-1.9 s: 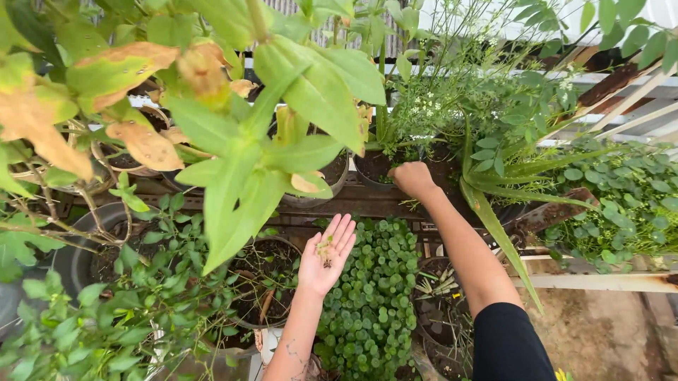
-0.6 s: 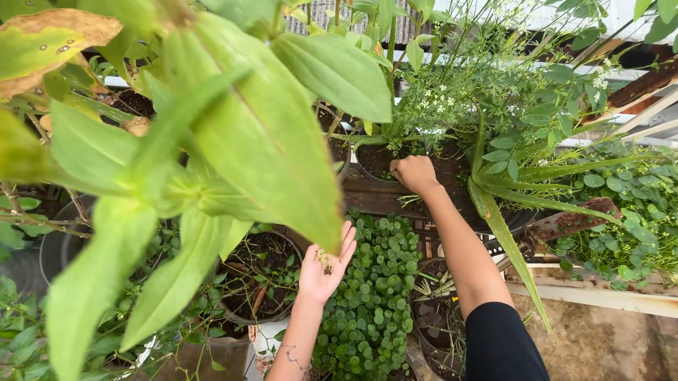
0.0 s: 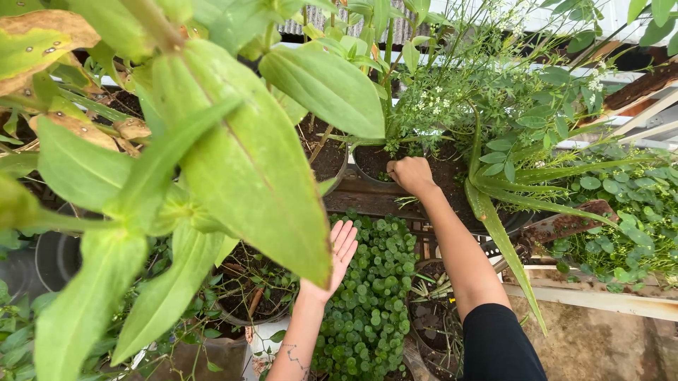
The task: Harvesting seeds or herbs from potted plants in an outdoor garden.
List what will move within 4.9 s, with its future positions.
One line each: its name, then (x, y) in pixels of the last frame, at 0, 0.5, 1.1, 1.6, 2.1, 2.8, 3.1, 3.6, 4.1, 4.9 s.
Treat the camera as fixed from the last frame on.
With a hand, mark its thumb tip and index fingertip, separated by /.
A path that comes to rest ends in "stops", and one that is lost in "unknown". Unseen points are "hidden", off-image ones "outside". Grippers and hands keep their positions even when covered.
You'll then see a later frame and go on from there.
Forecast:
small bunch of green sprigs with soil: (326, 259) (328, 256) (328, 256) (325, 255) (326, 256) (327, 257) (331, 268) (330, 285) stops
left hand: (312, 234)/(341, 223) (324, 239)/(342, 220) (324, 239)/(342, 221) (322, 238)/(340, 219) (321, 239)/(340, 220) (324, 240)/(345, 221) (328, 247)/(351, 229) (325, 259)/(351, 246) stops
right hand: (393, 172)/(393, 172) (393, 171)/(392, 172) (391, 167)/(389, 166) (391, 163)/(392, 160) (398, 156)/(400, 156) (392, 181)/(396, 176) (382, 226)/(387, 217) (336, 298)/(335, 287) (332, 297)/(331, 287) (329, 291)/(331, 282)

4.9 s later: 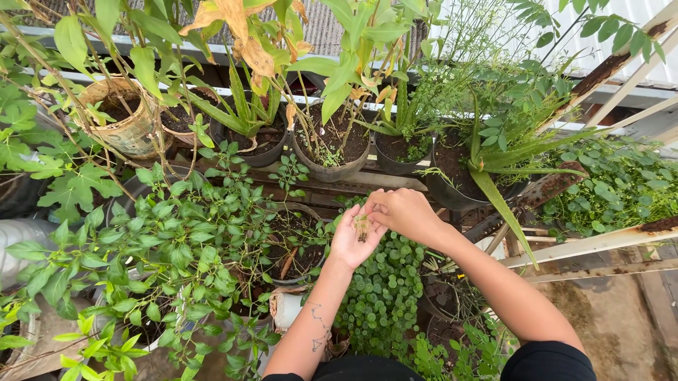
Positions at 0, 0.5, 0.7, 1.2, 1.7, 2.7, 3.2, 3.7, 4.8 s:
small bunch of green sprigs with soil: (361, 226) (362, 224) (362, 224) (362, 224) (359, 215) (359, 197) (354, 204) stops
left hand: (359, 204)/(380, 192) (358, 203)/(380, 190) (358, 204)/(376, 194) (358, 202)/(381, 189) (355, 198)/(374, 182) (354, 182)/(370, 166) (349, 189)/(364, 174) (350, 191)/(365, 176) (352, 192)/(368, 178)
right hand: (370, 216)/(371, 211) (373, 215)/(368, 210) (374, 214)/(375, 206) (380, 211)/(377, 207) (427, 157)/(426, 155) (416, 151)/(412, 149) (417, 156)/(408, 154) (417, 161)/(422, 163) (417, 157)/(415, 156)

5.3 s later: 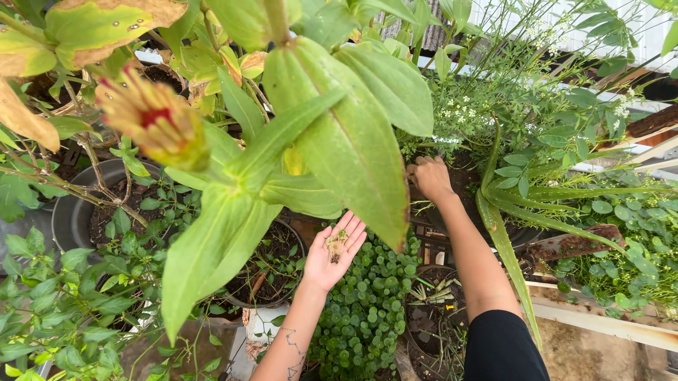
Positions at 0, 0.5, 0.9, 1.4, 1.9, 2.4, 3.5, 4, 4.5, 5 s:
small bunch of green sprigs with soil: (336, 246) (336, 245) (337, 243) (336, 244) (340, 242) (338, 241) (337, 246) (333, 261) (327, 273) (325, 273)
left hand: (331, 227)/(352, 212) (330, 227)/(349, 218) (331, 224)/(336, 230) (330, 224)/(340, 223) (335, 222)/(352, 214) (334, 222)/(355, 206) (335, 225)/(357, 208) (330, 240)/(356, 224) (324, 246)/(348, 239) (322, 248)/(345, 243)
right hand: (415, 176)/(412, 174) (414, 175)/(412, 175) (411, 171)/(410, 170) (410, 168)/(408, 166) (413, 172)/(410, 173) (421, 167)/(420, 167) (408, 191)/(411, 188) (360, 273)/(365, 264) (326, 309)/(321, 309) (326, 307)/(320, 303)

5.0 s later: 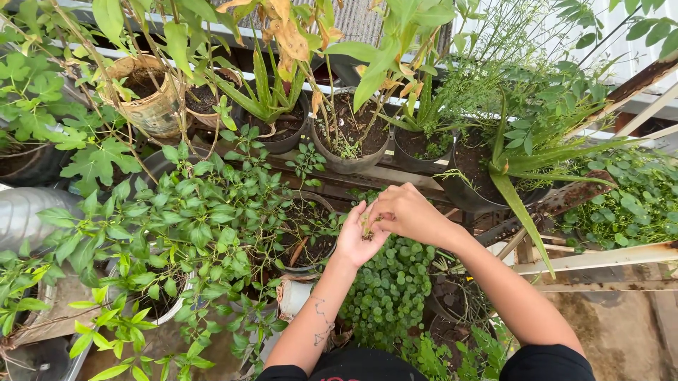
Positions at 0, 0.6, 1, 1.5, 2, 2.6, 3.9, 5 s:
small bunch of green sprigs with soil: (368, 224) (368, 226) (369, 225) (370, 225) (372, 223) (377, 211) (371, 216) (376, 211)
left hand: (364, 202)/(383, 196) (363, 203)/(381, 202) (364, 203)/(384, 204) (365, 203)/(386, 203) (369, 202)/(392, 189) (374, 193)/(393, 179) (364, 192)/(380, 182) (371, 196)/(387, 183)
right hand: (379, 229)/(374, 226) (378, 229)/(370, 217) (381, 222)/(374, 210) (381, 218)/(376, 209) (405, 197)/(400, 188) (456, 143)/(455, 136) (439, 153)/(422, 151) (436, 151)/(418, 145)

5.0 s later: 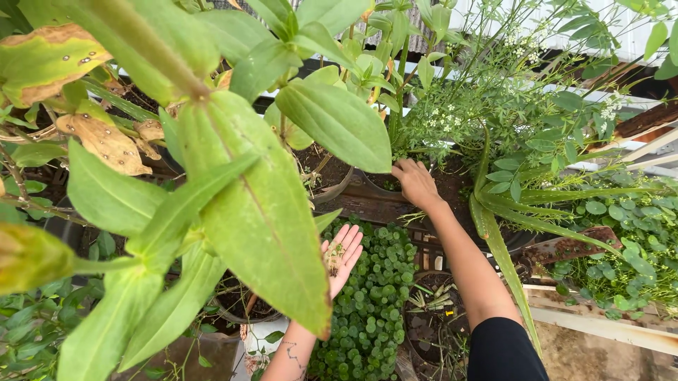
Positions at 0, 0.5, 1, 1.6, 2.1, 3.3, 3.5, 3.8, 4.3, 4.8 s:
left hand: (327, 240)/(347, 224) (321, 238)/(349, 226) (323, 237)/(350, 227) (314, 242)/(347, 224) (313, 242)/(350, 229) (320, 235)/(350, 224) (319, 234)/(349, 225) (319, 236)/(349, 225) (315, 236)/(347, 226) (325, 240)/(346, 225)
right hand: (408, 180)/(388, 171) (395, 189)/(391, 185) (397, 186)/(389, 180) (394, 186)/(393, 179) (394, 183)/(391, 172) (399, 186)/(394, 189) (399, 185)/(395, 188) (396, 183)/(395, 186) (396, 187)/(389, 187) (394, 185)/(390, 187)

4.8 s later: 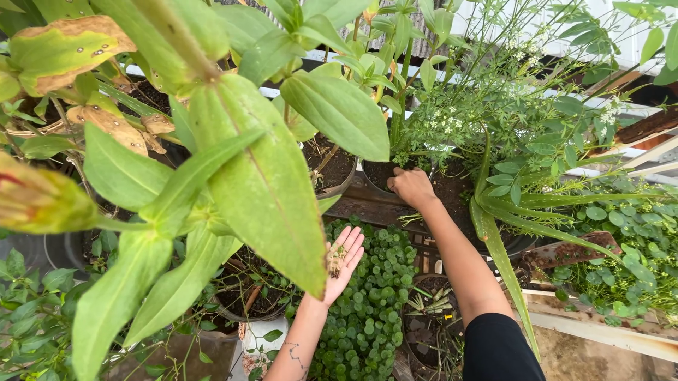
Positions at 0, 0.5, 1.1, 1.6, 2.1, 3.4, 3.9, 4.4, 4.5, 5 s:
small bunch of green sprigs with soil: (336, 259) (336, 261) (331, 259) (330, 255) (330, 277) (317, 309) (316, 313) (316, 314) (317, 312) (328, 283)
left hand: (327, 241)/(349, 227) (319, 238)/(349, 228) (327, 239)/(347, 224) (325, 235)/(347, 219) (326, 253)/(353, 239) (314, 284)/(332, 281) (315, 286)/(337, 280) (317, 286)/(345, 274) (317, 283)/(345, 270) (324, 262)/(349, 246)
right hand: (397, 188)/(393, 190) (399, 184)/(395, 187) (399, 175)/(399, 177) (390, 192)/(390, 189) (342, 301)/(338, 291) (307, 365)/(306, 359) (309, 360)/(309, 356) (311, 358)/(310, 348) (313, 357)/(313, 344) (376, 296)/(363, 275)

